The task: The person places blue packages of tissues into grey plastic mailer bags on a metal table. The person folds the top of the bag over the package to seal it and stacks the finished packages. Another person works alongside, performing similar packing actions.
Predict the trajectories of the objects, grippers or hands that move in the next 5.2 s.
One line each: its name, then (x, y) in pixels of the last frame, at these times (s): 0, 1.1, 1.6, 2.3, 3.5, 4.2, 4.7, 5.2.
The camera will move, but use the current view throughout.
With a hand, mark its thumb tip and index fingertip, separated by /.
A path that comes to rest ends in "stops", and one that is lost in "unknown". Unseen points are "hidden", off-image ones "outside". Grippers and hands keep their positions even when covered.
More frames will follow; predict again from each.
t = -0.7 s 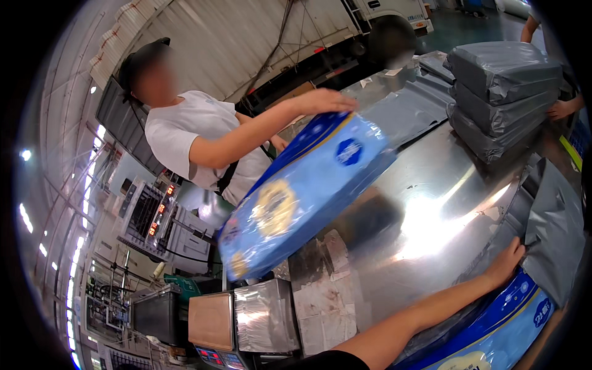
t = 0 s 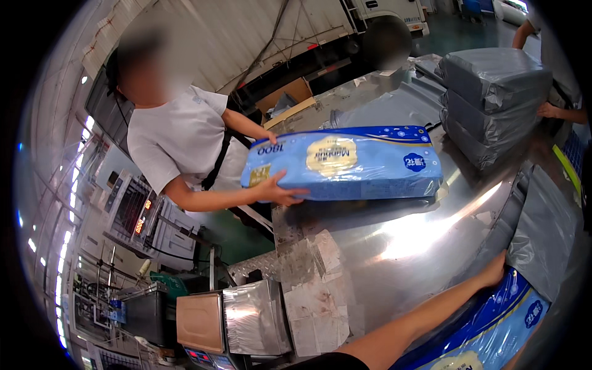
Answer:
blue tissue package: (476, 342) (449, 357) (431, 369) hidden hidden hidden hidden hidden
grey plastic mailer bag: (542, 233) (525, 241) (522, 273) (457, 357) (472, 357) outside (471, 351) (480, 351)
left hand: (502, 265)/(509, 247) (465, 294)/(460, 295) (456, 296)/(452, 294) outside outside (334, 368)/(336, 369) outside outside
right hand: (522, 320)/(526, 313) (519, 321)/(519, 318) (512, 335)/(516, 334) outside outside unknown

